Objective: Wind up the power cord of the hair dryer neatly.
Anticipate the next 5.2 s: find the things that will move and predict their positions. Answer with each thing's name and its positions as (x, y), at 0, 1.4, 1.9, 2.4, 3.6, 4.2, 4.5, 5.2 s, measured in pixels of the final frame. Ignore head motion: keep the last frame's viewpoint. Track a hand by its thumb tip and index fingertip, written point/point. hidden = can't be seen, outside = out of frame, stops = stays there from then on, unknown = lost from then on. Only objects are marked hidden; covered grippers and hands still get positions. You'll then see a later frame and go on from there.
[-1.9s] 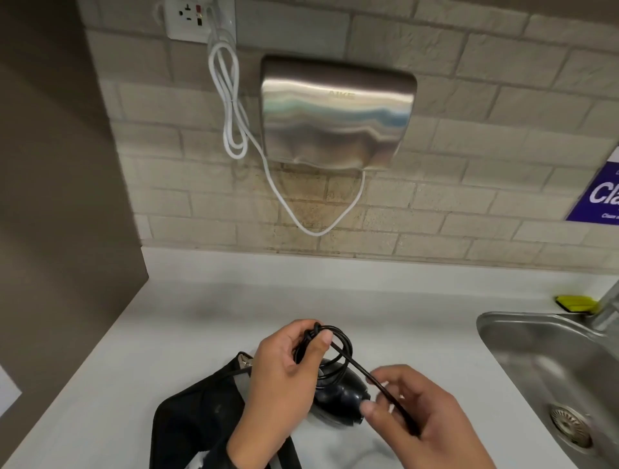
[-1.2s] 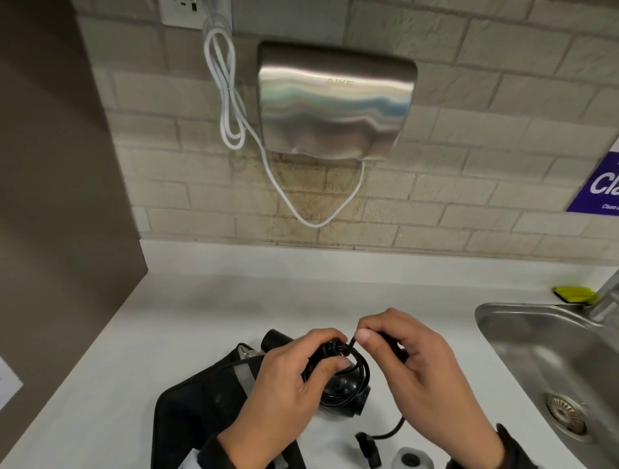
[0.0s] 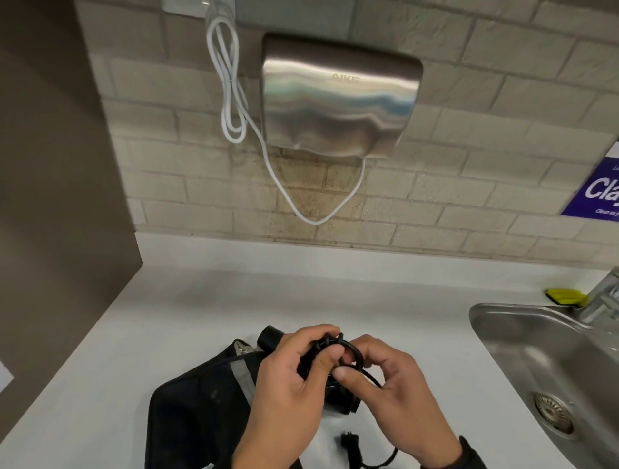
black power cord with plug: (335, 358) (330, 336) (320, 333) (319, 344) (346, 355) (341, 352) (335, 347) (341, 344)
left hand: (341, 347)/(345, 330) (328, 316)/(328, 303) (315, 314)/(318, 303) (322, 329)/(326, 318) (361, 345)/(352, 327) (353, 343)/(345, 330) (344, 333)/(339, 325) (347, 316)/(342, 317)
right hand: (334, 372)/(339, 373) (430, 350)/(414, 378) (404, 395)/(386, 414) (332, 382)/(332, 371) (380, 342)/(352, 340) (344, 368)/(377, 343) (342, 356)/(342, 352) (390, 420)/(375, 418)

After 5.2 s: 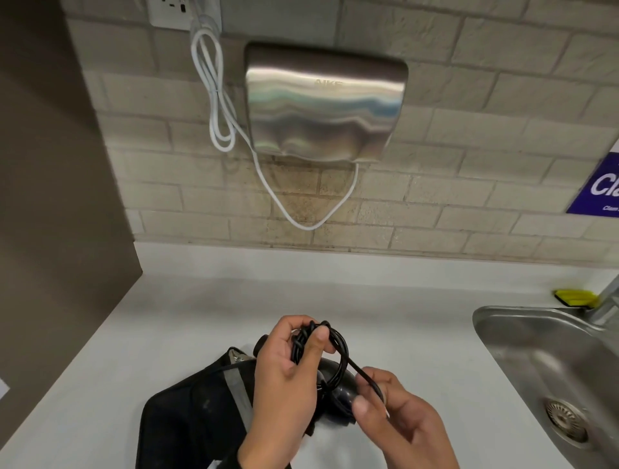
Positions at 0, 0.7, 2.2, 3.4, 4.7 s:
black power cord with plug: (323, 354) (339, 357) (332, 380) (339, 374) (356, 375)
left hand: (329, 325)/(326, 325) (339, 331)/(340, 334) (357, 362)/(348, 348) (334, 355)/(332, 342) (356, 353)/(355, 343)
right hand: (365, 435)/(360, 431) (453, 382)/(418, 391) (356, 347)/(360, 352) (355, 364)/(364, 346) (389, 381)/(377, 399)

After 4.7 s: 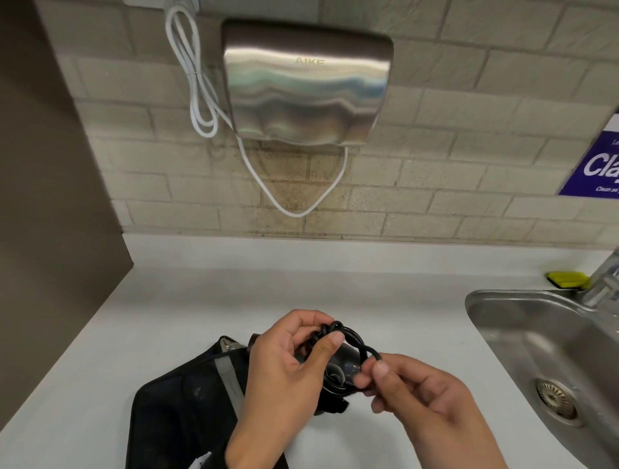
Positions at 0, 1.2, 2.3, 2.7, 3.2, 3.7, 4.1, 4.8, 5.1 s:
black power cord with plug: (339, 358) (358, 373) (357, 405) (341, 397) (340, 397) (336, 403) (335, 400) (327, 384) (326, 384)
left hand: (340, 337)/(339, 327) (351, 343)/(349, 341) (380, 398)/(376, 372) (353, 377)/(355, 360) (354, 369)/(345, 353) (344, 384)/(345, 368) (343, 381)/(341, 362) (331, 359)/(325, 343) (329, 356)/(322, 341)
right hand: (368, 362)/(358, 380) (388, 361)/(398, 365) (399, 359)/(391, 366) (382, 350)/(370, 350) (397, 341)/(378, 361) (377, 344)/(360, 351) (339, 373)/(323, 368) (321, 459)/(312, 411) (360, 421)/(361, 426)

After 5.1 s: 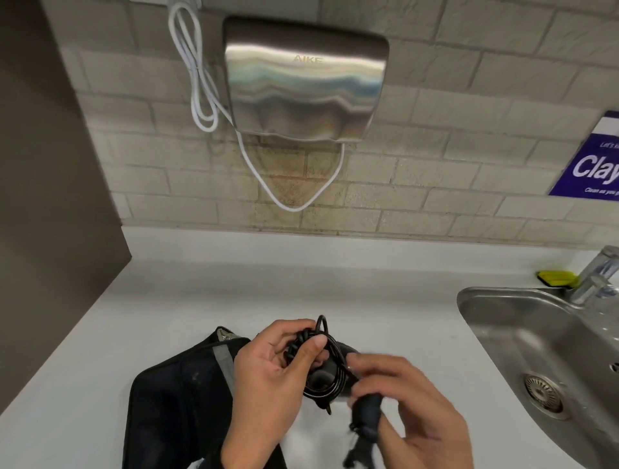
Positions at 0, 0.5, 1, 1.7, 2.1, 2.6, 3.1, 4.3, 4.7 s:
black power cord with plug: (318, 366) (328, 379) (328, 384) (325, 392) (323, 398) (305, 378) (305, 382) (317, 382) (317, 394)
left hand: (322, 341)/(316, 327) (335, 358)/(324, 352) (345, 372)/(336, 353) (340, 370)/(336, 364) (343, 375)/(337, 369) (313, 346)/(310, 343) (320, 353)/(318, 344) (329, 355)/(337, 319) (345, 381)/(339, 369)
right hand: (349, 397)/(350, 401) (417, 324)/(405, 322) (413, 306)/(411, 303) (357, 348)/(379, 320) (334, 364)/(349, 345) (340, 360)/(330, 353) (326, 360)/(305, 352) (395, 372)/(367, 347) (399, 329)/(383, 320)

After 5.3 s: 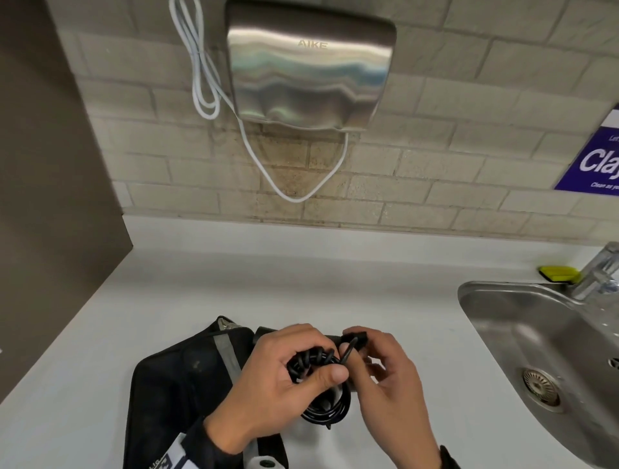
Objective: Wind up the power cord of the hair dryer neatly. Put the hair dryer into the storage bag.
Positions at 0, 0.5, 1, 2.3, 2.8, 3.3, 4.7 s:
black hair dryer: (335, 349) (335, 349) (335, 349) (366, 332) (422, 332) hidden hidden
black power cord with plug: (321, 385) (313, 381) (313, 377) (306, 468) (317, 432) hidden hidden
black zippered storage bag: (195, 393) (195, 393) (195, 393) (195, 393) (210, 418) hidden hidden
left hand: (349, 368)/(341, 363) (339, 358)/(334, 358) (338, 356)/(337, 345) (294, 436)/(308, 390) (212, 411)/(244, 380) unknown
right hand: (344, 352)/(341, 340) (333, 366)/(324, 348) (344, 355)/(315, 365) (355, 368)/(341, 365) (411, 372)/(394, 360) unknown

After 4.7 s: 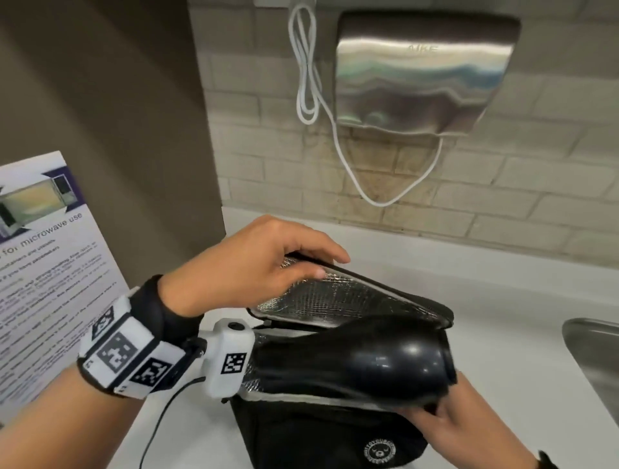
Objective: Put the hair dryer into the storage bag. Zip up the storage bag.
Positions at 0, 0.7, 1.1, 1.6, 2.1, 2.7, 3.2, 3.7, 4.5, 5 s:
black hair dryer: hidden (328, 345) (314, 371) hidden hidden (393, 387) hidden hidden hidden hidden
black zippered storage bag: hidden (334, 392) (325, 391) (341, 378) (330, 378) (341, 368) (341, 361) (338, 365) (339, 357) (350, 370)

